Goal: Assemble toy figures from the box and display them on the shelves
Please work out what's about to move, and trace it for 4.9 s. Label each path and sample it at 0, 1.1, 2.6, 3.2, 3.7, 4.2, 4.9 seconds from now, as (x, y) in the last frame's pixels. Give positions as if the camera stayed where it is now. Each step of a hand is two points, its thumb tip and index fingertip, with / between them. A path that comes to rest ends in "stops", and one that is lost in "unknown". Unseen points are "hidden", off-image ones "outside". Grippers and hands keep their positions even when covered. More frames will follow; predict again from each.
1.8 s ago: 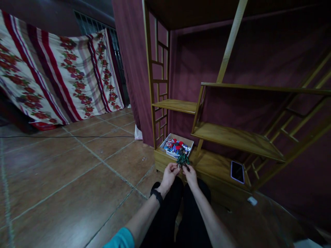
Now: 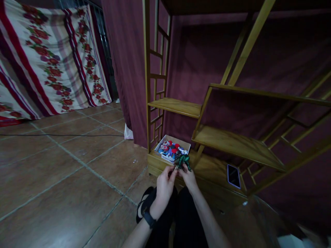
right hand: (178, 170)/(178, 166) (182, 174)/(182, 172) (181, 173)/(181, 170) (182, 173)/(182, 169) (183, 172)/(183, 169) stops

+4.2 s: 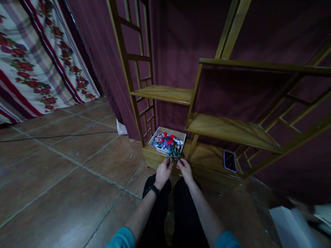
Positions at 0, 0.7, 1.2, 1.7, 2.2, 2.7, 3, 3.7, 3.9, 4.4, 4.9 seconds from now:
green winged dragon toy figure: (175, 154) (176, 155) (178, 157) (177, 156) (175, 154) (175, 155) (176, 155) (179, 158) (178, 157) (177, 156) (180, 159)
left hand: (172, 164)/(171, 158) (173, 165)/(173, 161) (175, 167)/(174, 162) (173, 166)/(173, 164) (172, 165)/(172, 160) (172, 165)/(172, 162) (172, 165)/(172, 163) (175, 168)/(175, 165) (174, 167)/(174, 164) (174, 167)/(173, 164) (176, 169)/(177, 163)

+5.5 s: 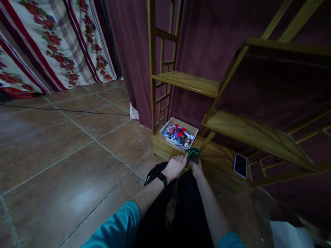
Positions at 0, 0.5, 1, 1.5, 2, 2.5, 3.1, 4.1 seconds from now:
green winged dragon toy figure: (193, 155) (196, 159) (197, 162) (192, 154) (191, 155) (193, 154) (198, 146) (230, 147)
left hand: (183, 164)/(189, 155) (185, 166)/(192, 158) (187, 170)/(191, 160) (188, 165)/(186, 158) (186, 165)/(186, 164) (189, 166)/(189, 166) (195, 160)/(190, 153) (213, 160)/(223, 147)

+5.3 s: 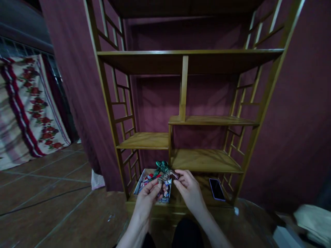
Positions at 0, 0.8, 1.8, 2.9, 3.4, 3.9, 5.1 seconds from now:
green winged dragon toy figure: (164, 172) (163, 174) (170, 200) (175, 204) (168, 198) (164, 195) (174, 199)
left hand: (162, 186)/(160, 181) (161, 187)/(159, 182) (163, 214)/(167, 202) (162, 220)/(168, 205) (164, 212)/(165, 210) (162, 210)/(163, 203) (170, 216)/(171, 208)
right hand: (177, 182)/(175, 173) (176, 184)/(175, 176) (169, 205)/(171, 199) (175, 205)/(174, 199) (172, 206)/(175, 201) (172, 207)/(173, 201) (175, 207)/(177, 200)

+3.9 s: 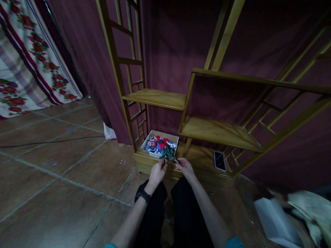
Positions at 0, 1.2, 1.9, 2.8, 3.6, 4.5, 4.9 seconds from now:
green winged dragon toy figure: (169, 154) (178, 159) (181, 162) (170, 155) (168, 155) (168, 157) (170, 154)
left hand: (166, 165)/(167, 160) (174, 172)/(175, 165) (172, 174)/(177, 164) (167, 166)/(168, 159) (168, 164)/(168, 166) (167, 164)/(167, 165) (168, 164)/(166, 159)

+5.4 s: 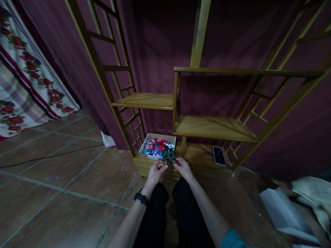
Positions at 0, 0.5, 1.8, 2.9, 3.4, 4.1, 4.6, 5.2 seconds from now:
green winged dragon toy figure: (169, 156) (171, 157) (179, 162) (173, 159) (169, 157) (168, 159) (168, 160) (171, 162)
left hand: (169, 166)/(165, 164) (170, 168)/(166, 165) (173, 173)/(175, 164) (170, 170)/(170, 167) (167, 167)/(168, 161) (167, 166)/(168, 164) (168, 167)/(169, 168) (170, 168)/(169, 170)

